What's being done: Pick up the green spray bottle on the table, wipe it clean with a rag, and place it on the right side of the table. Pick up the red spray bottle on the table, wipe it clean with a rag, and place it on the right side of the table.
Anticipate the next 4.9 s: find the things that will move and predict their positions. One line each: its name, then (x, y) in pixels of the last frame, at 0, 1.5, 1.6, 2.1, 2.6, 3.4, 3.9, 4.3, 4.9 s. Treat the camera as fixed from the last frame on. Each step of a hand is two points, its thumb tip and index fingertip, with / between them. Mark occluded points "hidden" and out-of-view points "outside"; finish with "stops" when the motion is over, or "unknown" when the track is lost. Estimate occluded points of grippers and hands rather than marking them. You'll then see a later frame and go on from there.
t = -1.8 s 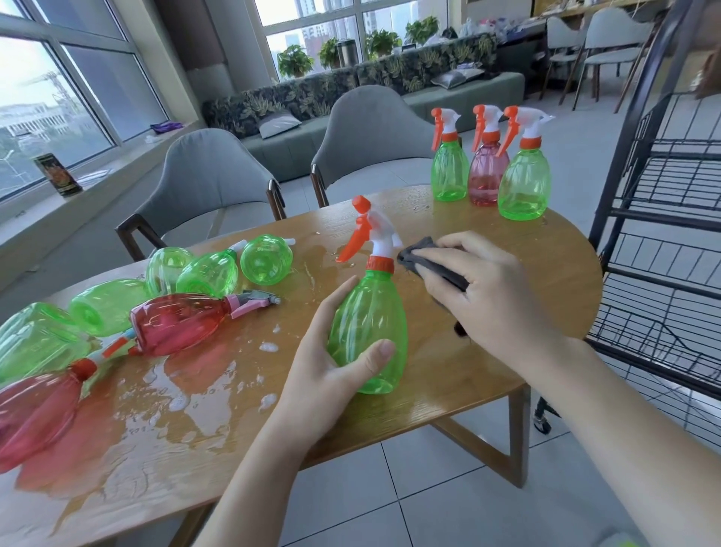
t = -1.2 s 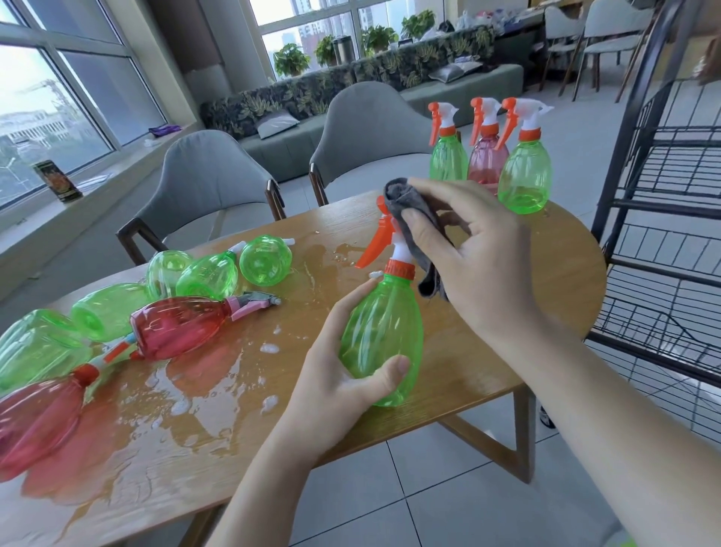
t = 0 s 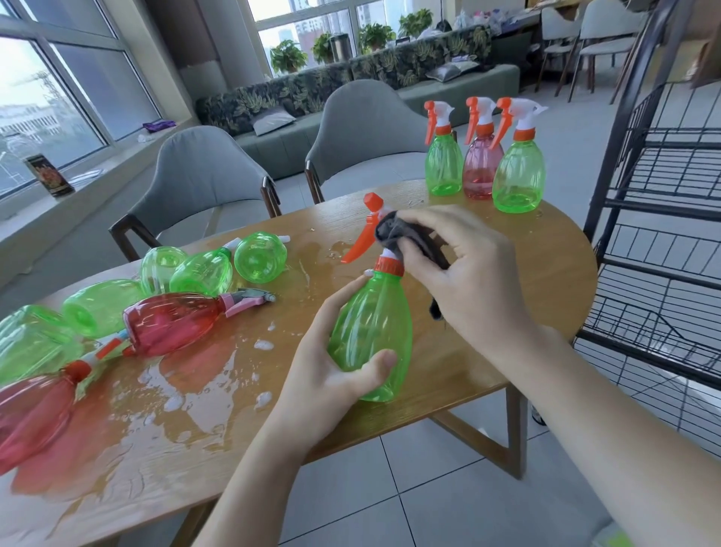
green spray bottle: (373, 324) (372, 324) (379, 324) (460, 247) (543, 196) stops
red spray bottle with grey and pink head: (180, 320) (180, 320) (180, 320) (180, 320) (180, 320) (180, 320) (180, 320) (205, 318) (281, 321)
dark grey rag: (412, 238) (443, 281) (452, 285) (547, 272) (614, 268) (531, 287) (350, 328) (356, 330) (366, 333)
left hand: (396, 359)/(374, 284) (398, 363)/(371, 286) (403, 363)/(375, 285) (488, 272)/(444, 210) (561, 228)/(526, 166) (468, 238)/(412, 195) (242, 301)/(216, 259) (178, 352)/(204, 289) (283, 372)/(263, 289)
right hand: (410, 237)/(406, 215) (433, 251)/(430, 239) (443, 253)/(440, 246) (549, 231)/(553, 223) (624, 228)/(628, 222) (524, 248)/(531, 237) (328, 289)/(332, 281) unknown

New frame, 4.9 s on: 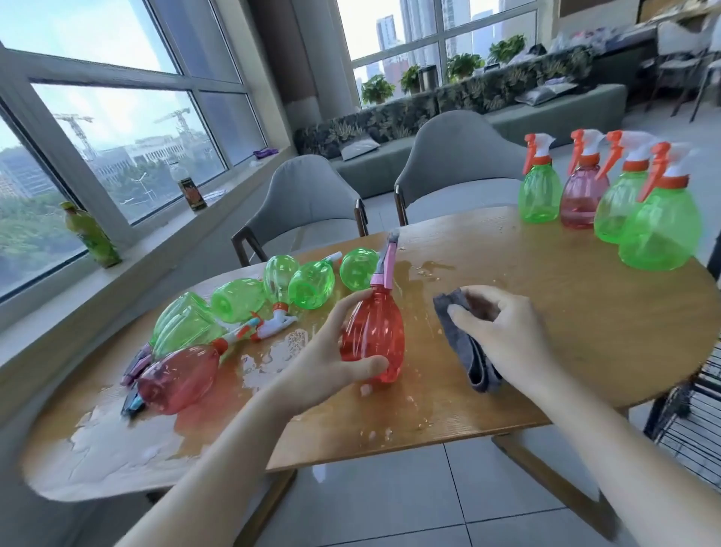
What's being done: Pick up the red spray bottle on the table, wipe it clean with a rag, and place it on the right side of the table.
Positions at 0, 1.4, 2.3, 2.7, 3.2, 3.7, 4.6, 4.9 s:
red spray bottle with grey and pink head: (375, 327) (436, 319) (440, 327) (432, 326) (428, 321) (429, 319) (432, 333) (427, 319)
dark grey rag: (465, 342) (468, 339) (479, 333) (469, 346) (462, 354) (442, 385) (465, 325) (442, 375)
left hand: (390, 366)/(378, 294) (430, 338)/(419, 292) (428, 338)/(427, 295) (420, 332)/(419, 295) (418, 327)/(407, 288) (412, 322)/(420, 295) (412, 331)/(428, 307) (408, 321)/(418, 297)
right hand: (449, 307)/(449, 293) (454, 345)/(443, 319) (472, 331)/(462, 306) (461, 345)/(454, 320) (453, 354)/(449, 329) (447, 381)/(432, 361) (460, 326)/(458, 304) (446, 373)/(436, 354)

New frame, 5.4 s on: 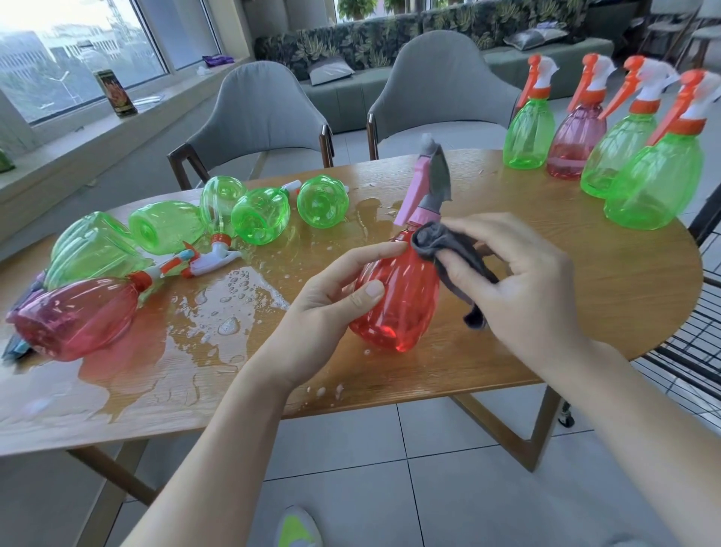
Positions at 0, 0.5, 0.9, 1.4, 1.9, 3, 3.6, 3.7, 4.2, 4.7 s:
red spray bottle with grey and pink head: (400, 282) (389, 282) (389, 269) (395, 282) (386, 281) (379, 277) (378, 265) (380, 265) (386, 285) (374, 275)
dark grey rag: (451, 255) (435, 275) (392, 351) (445, 253) (430, 278) (424, 284) (387, 343) (388, 337) (433, 260) (416, 286)
left hand: (381, 280)/(398, 247) (371, 279)/(390, 246) (366, 263)/(386, 232) (366, 282)/(385, 253) (377, 272)/(386, 233) (358, 272)/(381, 245) (357, 256)/(371, 232) (357, 256)/(373, 234) (362, 272)/(379, 244) (370, 274)/(373, 238)
right hand: (447, 254)/(447, 224) (431, 278)/(429, 246) (405, 343)/(389, 322) (445, 249)/(444, 224) (424, 280)/(423, 253) (422, 283)/(418, 258) (398, 334)/(386, 316) (400, 330)/(386, 310) (432, 254)/(429, 232) (409, 289)/(408, 264)

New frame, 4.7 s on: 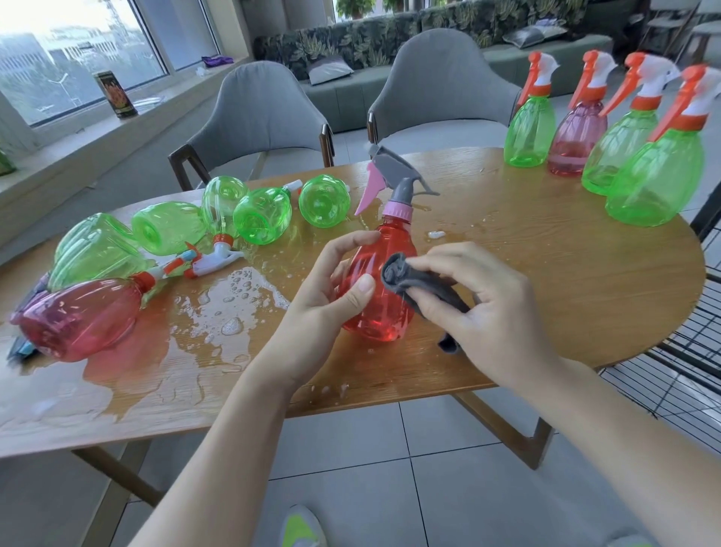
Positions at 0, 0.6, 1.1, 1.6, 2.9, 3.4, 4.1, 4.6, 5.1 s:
red spray bottle with grey and pink head: (377, 274) (380, 268) (380, 280) (379, 264) (388, 285) (382, 268) (389, 285) (384, 282) (384, 268)
dark grey rag: (419, 284) (402, 306) (426, 277) (403, 320) (434, 269) (410, 321) (438, 253) (431, 280) (394, 338)
left hand: (374, 273)/(376, 237) (363, 274)/(372, 239) (378, 285)/(375, 241) (366, 267)/(368, 234) (367, 288)/(384, 247) (364, 265)/(375, 231) (369, 281)/(381, 246) (365, 277)/(385, 247) (363, 261)/(376, 235)
right hand: (413, 287)/(411, 262) (407, 301)/(400, 276) (422, 275)/(420, 250) (398, 323)/(391, 298) (431, 265)/(430, 242) (410, 324)/(400, 300) (437, 254)/(435, 231) (428, 278)/(423, 257) (407, 329)/(396, 312)

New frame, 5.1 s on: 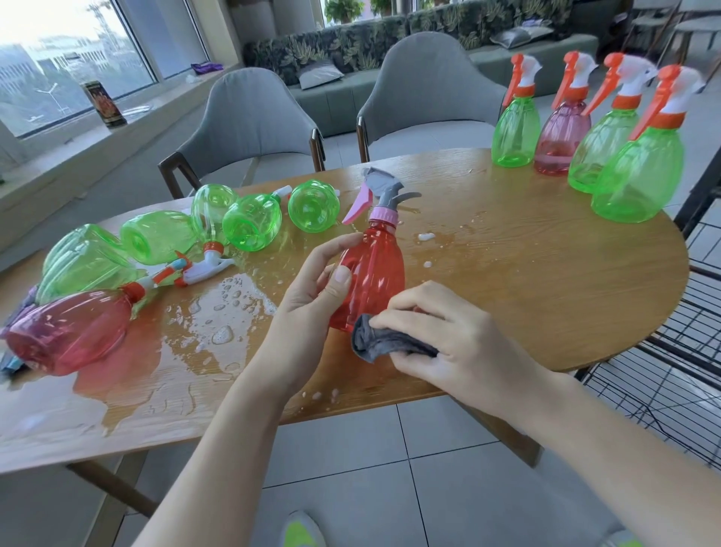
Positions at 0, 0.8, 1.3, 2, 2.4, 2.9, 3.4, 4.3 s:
red spray bottle with grey and pink head: (372, 272) (366, 283) (365, 270) (376, 291) (376, 287) (376, 290) (373, 286) (357, 276)
dark grey rag: (383, 342) (413, 286) (383, 337) (423, 251) (433, 276) (419, 284) (419, 283) (366, 354)
left hand: (350, 266)/(363, 239) (363, 284)/(365, 242) (350, 270)/(356, 236) (373, 304)/(374, 257) (361, 295)/(372, 250) (358, 301)/(386, 250) (359, 292)/(359, 244) (331, 265)/(344, 238)
right hand: (396, 333)/(384, 315) (412, 277)/(407, 256) (389, 333)/(378, 311) (422, 248)/(420, 223) (432, 264)/(425, 242) (411, 260)/(407, 245) (413, 270)/(410, 250) (382, 342)/(363, 322)

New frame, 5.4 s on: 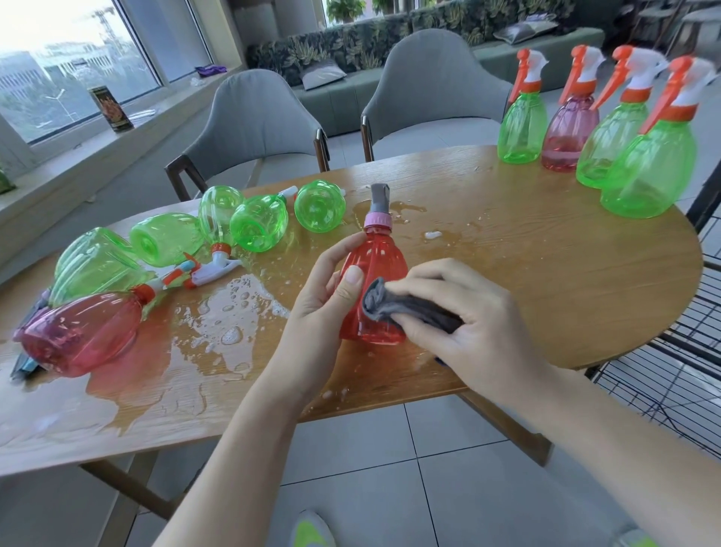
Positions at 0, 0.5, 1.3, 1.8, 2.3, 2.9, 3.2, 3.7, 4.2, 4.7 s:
red spray bottle with grey and pink head: (375, 274) (381, 281) (390, 291) (382, 291) (377, 279) (385, 290) (373, 287) (372, 274) (378, 289) (373, 287)
dark grey rag: (406, 308) (416, 287) (433, 253) (424, 277) (383, 359) (431, 253) (416, 287) (386, 334) (421, 265) (412, 280)

